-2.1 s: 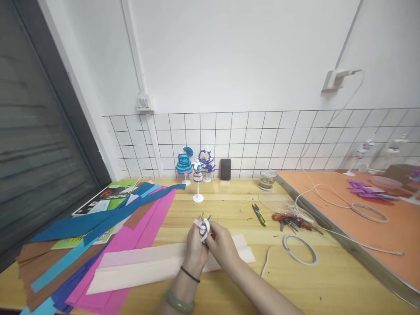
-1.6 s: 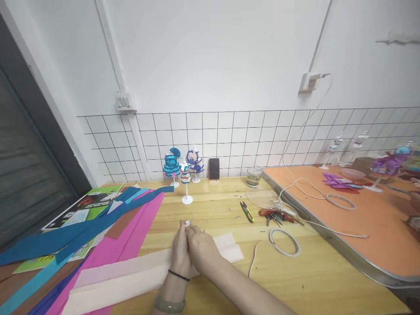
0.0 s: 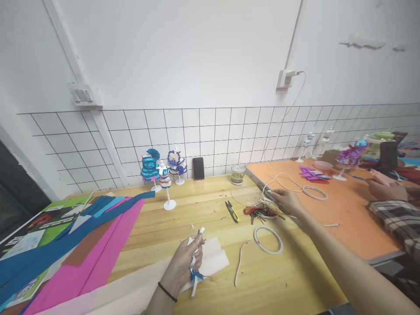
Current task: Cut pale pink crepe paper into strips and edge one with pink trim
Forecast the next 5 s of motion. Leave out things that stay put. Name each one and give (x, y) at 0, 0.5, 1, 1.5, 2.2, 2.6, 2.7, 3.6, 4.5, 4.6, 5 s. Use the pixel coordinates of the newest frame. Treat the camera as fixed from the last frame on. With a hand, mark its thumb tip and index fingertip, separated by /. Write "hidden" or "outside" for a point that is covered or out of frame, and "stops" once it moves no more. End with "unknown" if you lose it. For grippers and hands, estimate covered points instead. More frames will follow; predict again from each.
bunch of white and blue paper scraps: (196, 262) (204, 262) (192, 270) (194, 286) (169, 273) (155, 302) (143, 299) (127, 312) (122, 303) (122, 307) outside
white tape backing strip: (268, 198) (211, 221) (212, 234) (200, 310) outside (170, 265) (162, 264) outside outside outside outside
left hand: (203, 235)/(203, 244) (203, 229)/(209, 240) (193, 233)/(195, 245) (209, 270)/(208, 280) (176, 241)/(174, 258) (170, 254)/(163, 280) (160, 251)/(155, 273) (144, 266)/(143, 278) (132, 268)/(134, 262) (130, 272)/(131, 268) (132, 289)/(130, 282)
right hand: (268, 193)/(269, 198) (222, 217)/(223, 221) (202, 278)/(211, 277) (197, 304)/(193, 256) (189, 261)/(194, 271) (178, 260)/(168, 243) (168, 268)/(163, 283) (134, 292)/(136, 306) outside/(126, 303) outside outside

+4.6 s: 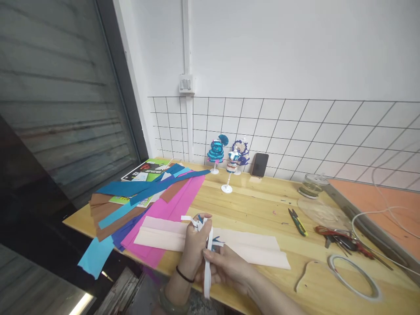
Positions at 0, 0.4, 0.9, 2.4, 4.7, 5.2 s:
bunch of white and blue paper scraps: (206, 238) (201, 246) (200, 251) (180, 234) hidden hidden
white tape backing strip: (207, 271) (205, 250) (211, 266) hidden hidden hidden
left hand: (211, 219)/(208, 217) (210, 231)/(205, 226) (203, 228)/(206, 220) (179, 219)/(182, 215) unknown
right hand: (204, 250)/(200, 249) (208, 249)/(213, 256) (197, 246)/(201, 228) (182, 246)/(176, 233) (283, 254)/(273, 252) (282, 244)/(273, 243)

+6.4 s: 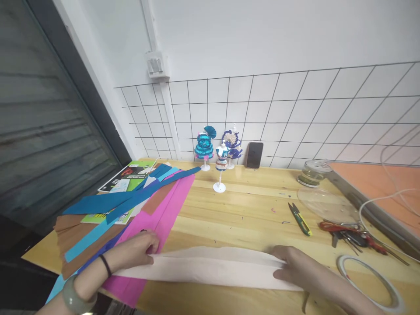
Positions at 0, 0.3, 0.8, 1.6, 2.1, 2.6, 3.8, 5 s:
pale pink crepe paper sheet: (211, 266) (219, 245) (227, 214) (229, 216) (231, 214) (231, 213) (226, 234) (228, 248)
left hand: (148, 259)/(150, 255) (159, 235)/(165, 236) (176, 217)/(186, 216) (185, 216)/(187, 214) (183, 210)/(185, 213) (185, 211)/(191, 201) (169, 244)/(187, 232) outside/(280, 282)
right hand: (285, 275)/(271, 271) (286, 253)/(274, 249) (290, 234)/(279, 228) (296, 233)/(287, 232) (295, 228)/(292, 230) (292, 228)/(283, 220) (303, 260)/(288, 248) (392, 311)/(370, 288)

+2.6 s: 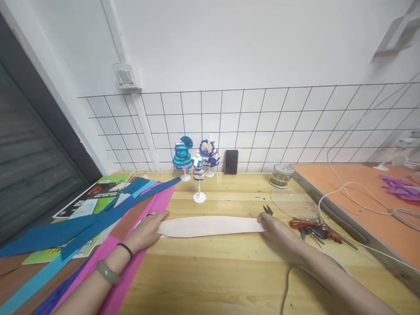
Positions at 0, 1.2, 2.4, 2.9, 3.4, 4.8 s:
pale pink crepe paper sheet: (210, 226) (205, 249) (206, 266) (206, 266) (206, 266) (212, 258)
white tape roll: (326, 270) (326, 270) (335, 273) (397, 293) (404, 298) (404, 298)
left hand: (162, 230)/(169, 217) (143, 273)/(164, 254) outside/(259, 294) outside/(257, 299) outside/(262, 311) (166, 230)/(170, 234)
right hand: (267, 232)/(259, 225) (279, 264)/(266, 253) (351, 300)/(333, 280) outside/(389, 308) (275, 274)/(263, 266) (261, 232)/(257, 235)

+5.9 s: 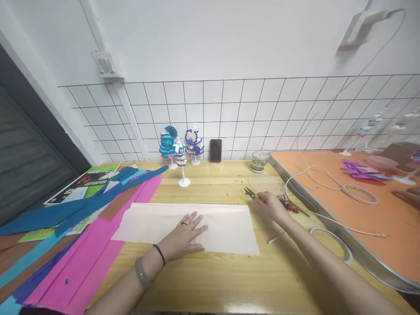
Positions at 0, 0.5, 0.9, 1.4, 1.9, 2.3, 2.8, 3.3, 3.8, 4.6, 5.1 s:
pale pink crepe paper sheet: (189, 227) (189, 227) (189, 227) (191, 228) (189, 229) (193, 232) (197, 231) (192, 223) (179, 217) (178, 231) (187, 223)
yellow and black snips: (255, 196) (272, 230) (263, 214) (272, 224) stops
left hand: (203, 250)/(208, 228) (229, 283)/(230, 244) (216, 276)/(216, 241) (130, 248)/(145, 238) (131, 243)/(141, 239) (132, 243)/(139, 240) (134, 228)/(142, 224) (130, 195)/(137, 191) (109, 179)/(115, 172) (142, 201)/(138, 204) (164, 201)/(160, 199)
right hand: (255, 199)/(258, 206) (275, 231)/(272, 234) (267, 216)/(264, 212) (255, 256)/(241, 247) (258, 259)/(247, 255) (227, 211)/(225, 207) (222, 218)/(225, 223) (202, 212)/(199, 210) (196, 209)/(192, 197) (189, 212)/(190, 218) (202, 209)/(201, 214)

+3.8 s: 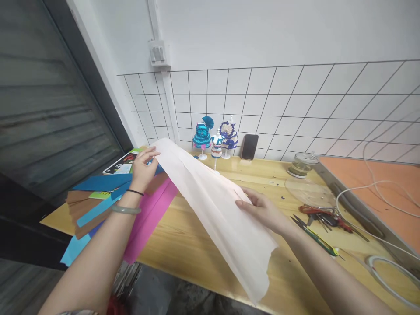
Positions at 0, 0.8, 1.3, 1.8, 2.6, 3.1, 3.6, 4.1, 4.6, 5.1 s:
pale pink crepe paper sheet: (213, 206) (208, 218) (216, 213) (211, 204) (212, 205) (216, 206) (216, 206) (216, 206) (216, 206) (224, 191)
yellow and black snips: (315, 236) (315, 236) (315, 236) (315, 236) (315, 236) (315, 236) (308, 230) (285, 236) (281, 262) (256, 232)
left hand: (156, 159)/(161, 154) (177, 184)/(173, 186) (195, 188)/(191, 185) (201, 198)/(196, 199) (196, 203)/(192, 191) (216, 225)/(208, 206) (216, 226)/(207, 206) (220, 232)/(217, 210) (228, 254)/(229, 246) (229, 240)/(229, 238)
right hand: (238, 201)/(230, 189) (220, 203)/(220, 209) (233, 203)/(231, 207) (227, 196)/(224, 197) (224, 238)/(225, 214) (225, 241)/(224, 215) (311, 234)/(303, 231) (297, 245)/(282, 230) (271, 267)/(266, 258) (260, 237)/(256, 226)

